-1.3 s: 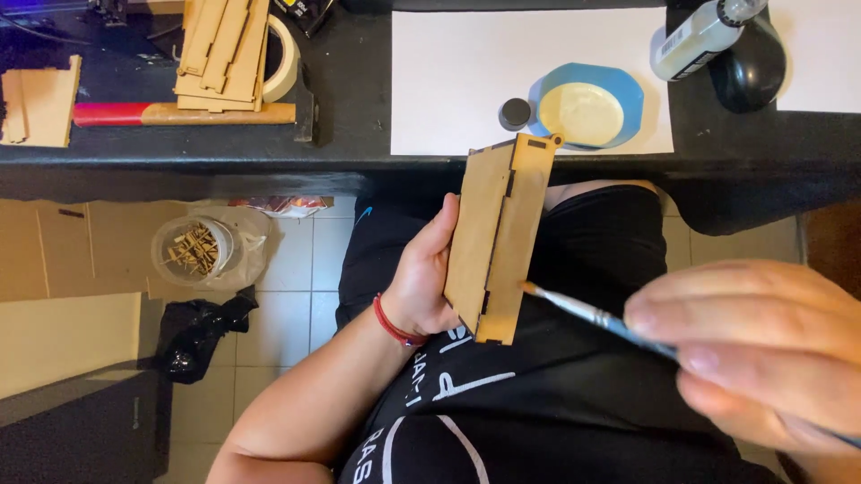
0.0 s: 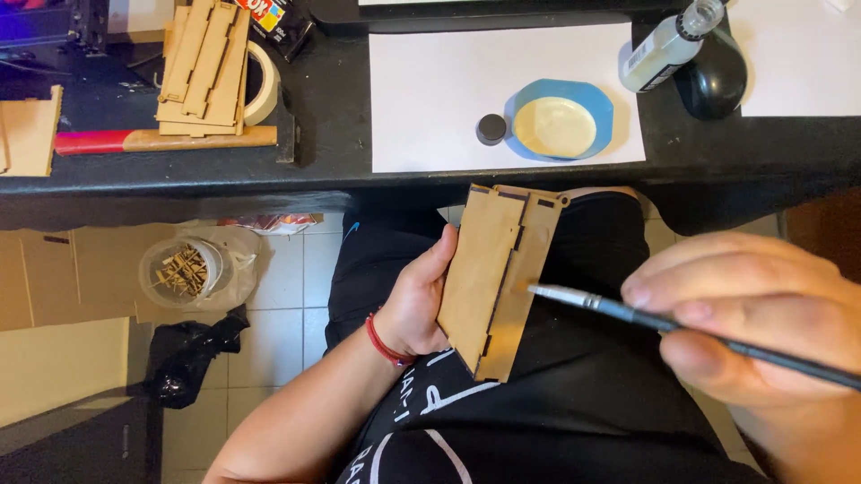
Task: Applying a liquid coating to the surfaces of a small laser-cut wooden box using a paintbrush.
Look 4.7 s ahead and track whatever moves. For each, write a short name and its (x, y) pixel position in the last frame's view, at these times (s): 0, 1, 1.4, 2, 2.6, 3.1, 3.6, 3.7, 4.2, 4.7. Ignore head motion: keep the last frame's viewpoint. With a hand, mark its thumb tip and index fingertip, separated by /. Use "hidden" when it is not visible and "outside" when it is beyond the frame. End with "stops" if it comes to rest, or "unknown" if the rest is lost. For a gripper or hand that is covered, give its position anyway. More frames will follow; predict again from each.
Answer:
black-handled paintbrush: (700, 336) (759, 316) (779, 260) (767, 309) (766, 312) (778, 298) (772, 265) (777, 264) (773, 252) (775, 234)
right hand: (665, 348)/(689, 316) (750, 313)/(741, 304) (755, 253)/(769, 247) (738, 309)/(751, 293) (740, 312)/(749, 295) (728, 281)/(741, 271) (733, 251)/(741, 244) (748, 248)/(754, 245) (707, 235)/(703, 231) (706, 220)/(707, 223)

